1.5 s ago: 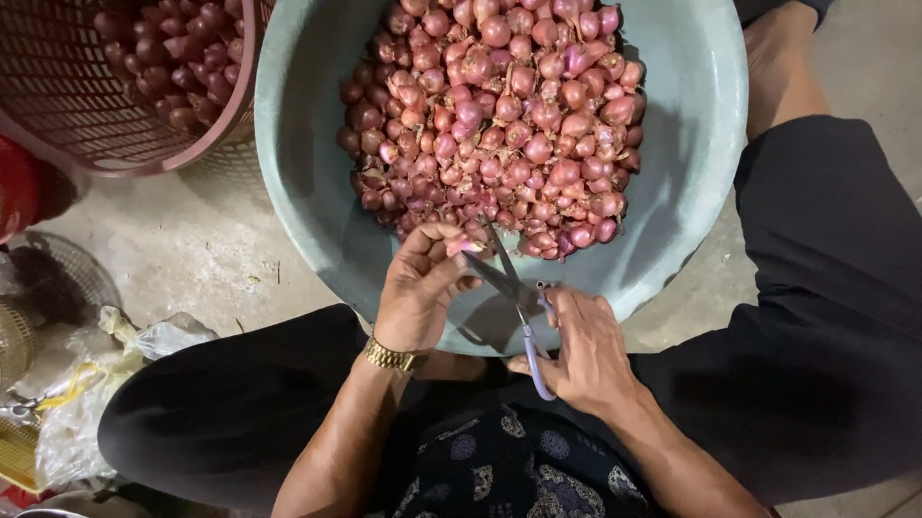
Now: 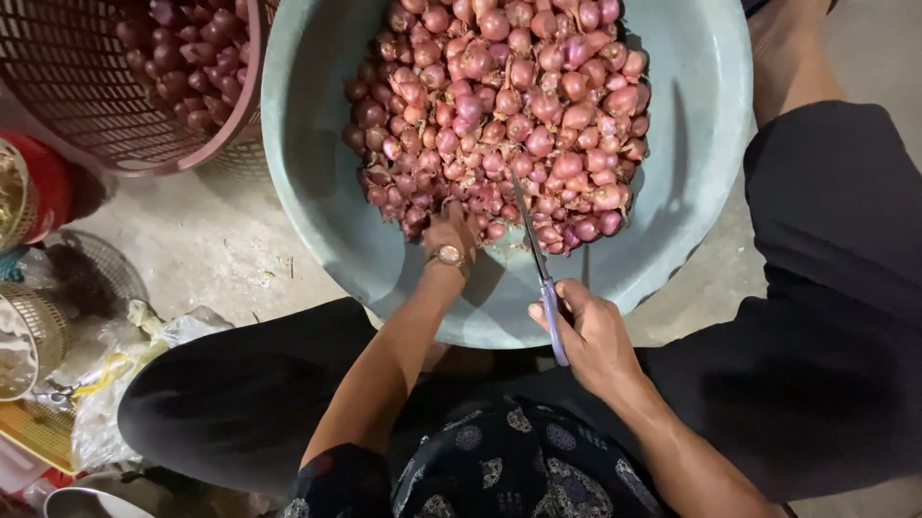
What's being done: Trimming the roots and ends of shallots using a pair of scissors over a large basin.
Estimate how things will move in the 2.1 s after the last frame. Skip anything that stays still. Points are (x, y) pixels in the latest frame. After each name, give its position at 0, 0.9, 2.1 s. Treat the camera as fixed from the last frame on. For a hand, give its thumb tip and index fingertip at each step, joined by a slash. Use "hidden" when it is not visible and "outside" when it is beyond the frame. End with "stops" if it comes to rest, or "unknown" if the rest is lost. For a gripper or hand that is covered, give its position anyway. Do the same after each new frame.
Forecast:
scissors with purple handles: (545, 281) (530, 288) (518, 304)
small pink shallot: hidden (468, 235) (470, 257)
left hand: (475, 227)/(460, 225) (476, 250)/(484, 208) (479, 263)/(473, 265)
right hand: (530, 308)/(549, 319) (522, 324)/(529, 321) (512, 342)/(531, 337)

